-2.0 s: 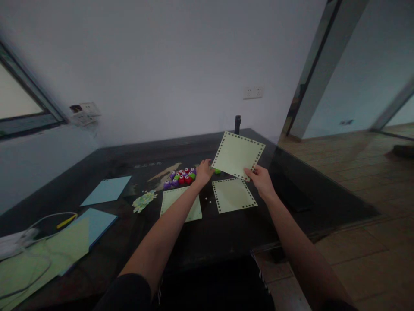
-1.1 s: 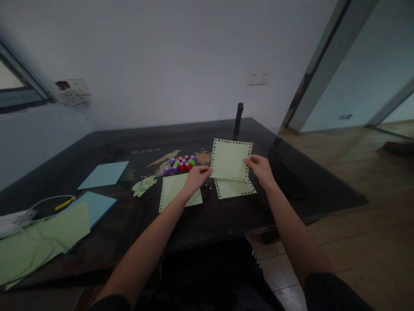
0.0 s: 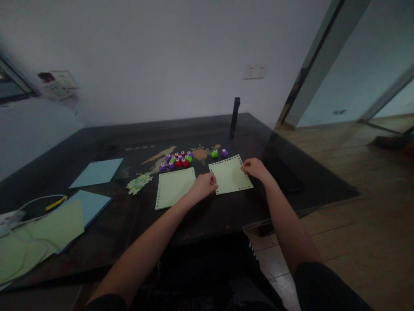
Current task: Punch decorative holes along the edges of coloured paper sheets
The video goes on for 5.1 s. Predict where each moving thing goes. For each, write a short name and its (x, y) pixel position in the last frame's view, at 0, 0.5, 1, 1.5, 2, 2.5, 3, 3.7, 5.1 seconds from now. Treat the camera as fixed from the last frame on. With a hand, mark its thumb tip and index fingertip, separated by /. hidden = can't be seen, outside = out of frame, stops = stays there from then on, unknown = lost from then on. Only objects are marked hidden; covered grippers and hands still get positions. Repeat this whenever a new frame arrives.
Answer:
light green punched paper sheet: (177, 187) (177, 187) (177, 187) (177, 187) (177, 187) (177, 187) (177, 187) (177, 187) (174, 165)
left hand: (217, 187)/(217, 186) (216, 187)/(217, 188) (216, 187)/(218, 188) (216, 187)/(217, 187) (216, 186)/(218, 187) (172, 173)/(174, 173) (172, 182)/(170, 172) (172, 182)/(169, 172) (169, 172)/(172, 174)
right hand: (242, 168)/(242, 169) (241, 168)/(242, 170) (241, 169)/(242, 170) (240, 170)/(242, 166) (240, 169)/(241, 167) (217, 164)/(216, 164) (189, 175)/(188, 168) (189, 174)/(187, 169) (189, 160)/(187, 158)

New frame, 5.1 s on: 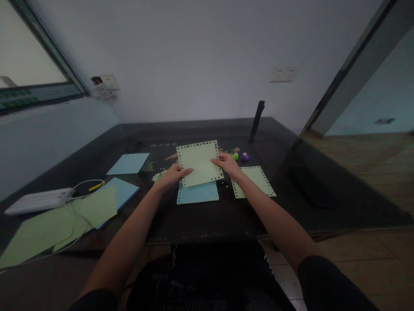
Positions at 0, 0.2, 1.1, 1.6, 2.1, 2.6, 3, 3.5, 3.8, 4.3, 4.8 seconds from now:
light green punched paper sheet: (199, 163) (199, 163) (183, 150) (182, 151) (185, 150) (190, 151) (197, 153) (199, 154) (200, 155) (203, 158) (205, 158)
small purple craft punch: hidden hidden (212, 158) (215, 159) (219, 160) (224, 161) (223, 167) (225, 166) (224, 167) (222, 170) (222, 171)
left hand: (192, 170)/(193, 172) (193, 171)/(194, 172) (187, 164)/(185, 163) (189, 165)/(187, 166) (191, 168)/(189, 167) (197, 168)/(195, 170) (202, 172)/(198, 173) (205, 174)/(203, 174) (205, 175)/(203, 175) (207, 177)/(205, 178) (207, 178)/(198, 185)
right hand: (211, 160)/(209, 159) (211, 160)/(209, 158) (215, 155)/(215, 161) (211, 155)/(212, 154) (210, 155)/(210, 155) (221, 161)/(221, 157) (226, 166)/(224, 162) (225, 166)/(225, 164) (224, 167)/(225, 164) (220, 171)/(224, 169) (219, 172)/(224, 171)

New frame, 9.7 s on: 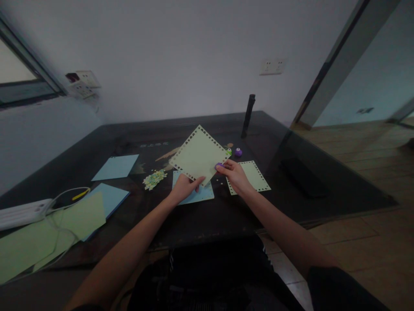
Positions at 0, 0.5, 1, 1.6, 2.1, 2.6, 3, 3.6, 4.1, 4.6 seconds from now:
light green punched paper sheet: (199, 155) (201, 155) (197, 153) (192, 151) (194, 152) (194, 152) (195, 153) (187, 151) (193, 152) (202, 156)
small purple craft punch: (219, 167) (219, 166) (219, 166) (221, 167) (220, 172) (220, 172) (217, 174) (218, 168) (243, 143) (236, 153)
left hand: (203, 178)/(197, 190) (205, 177)/(203, 187) (203, 174)/(203, 182) (199, 172)/(199, 180) (200, 174)/(199, 181) (200, 174)/(199, 181) (200, 174)/(199, 180) (197, 171)/(195, 178) stops
right hand: (216, 167)/(219, 166) (216, 167)/(219, 166) (216, 166)/(218, 165) (223, 157)/(218, 168) (218, 163)/(219, 172) (217, 164)/(219, 171) (213, 169)/(216, 174) (217, 168)/(214, 164) (243, 140)/(240, 144) (234, 156)/(235, 156)

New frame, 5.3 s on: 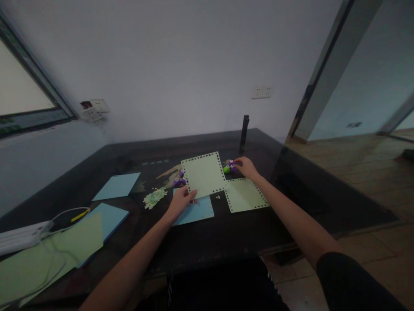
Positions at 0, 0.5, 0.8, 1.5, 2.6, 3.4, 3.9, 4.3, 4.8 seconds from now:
light green punched paper sheet: (204, 175) (208, 177) (217, 173) (247, 192) (245, 192) (246, 194) (246, 195) stops
left hand: (198, 191)/(197, 192) (194, 187)/(194, 188) (202, 181)/(200, 177) (229, 198)/(231, 197) (228, 198)/(230, 197) (228, 200)/(230, 196) (230, 201)/(231, 196) (221, 191)/(222, 185) (192, 198)/(188, 186)
right hand: (232, 166)/(232, 164) (223, 175)/(226, 176) (233, 172)/(236, 172) (257, 188)/(256, 182) (257, 189)/(258, 187) (257, 190)/(259, 187) (257, 190)/(257, 187) (254, 184)/(254, 182) (205, 190)/(203, 183)

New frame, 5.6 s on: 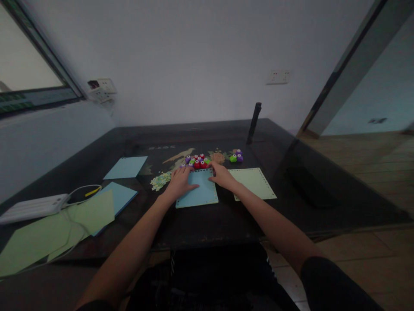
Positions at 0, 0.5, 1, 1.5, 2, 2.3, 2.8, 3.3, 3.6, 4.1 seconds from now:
light blue punched paper sheet: (197, 187) (197, 186) (205, 168) (203, 164) (214, 156) (227, 151) (228, 153) (229, 151) stops
small purple craft punch: (183, 167) hidden hidden hidden hidden hidden (181, 164) (205, 171) (212, 172) (214, 170)
left hand: (197, 185)/(193, 171) (196, 181)/(193, 166) (193, 171)/(194, 170) (193, 169)/(193, 168) (181, 166)/(181, 165) (186, 168)/(184, 164) (186, 166)/(182, 163) (211, 171)/(212, 169) (211, 169)/(214, 170) (216, 174)/(216, 171)
right hand: (210, 179)/(207, 169) (210, 178)/(214, 176) (219, 162)/(220, 162) (215, 172)/(217, 173) (222, 165)/(225, 168) (231, 168)/(233, 168) (231, 168)/(233, 170) (230, 168)/(232, 169) (230, 166)/(233, 169) (227, 166)/(230, 169)

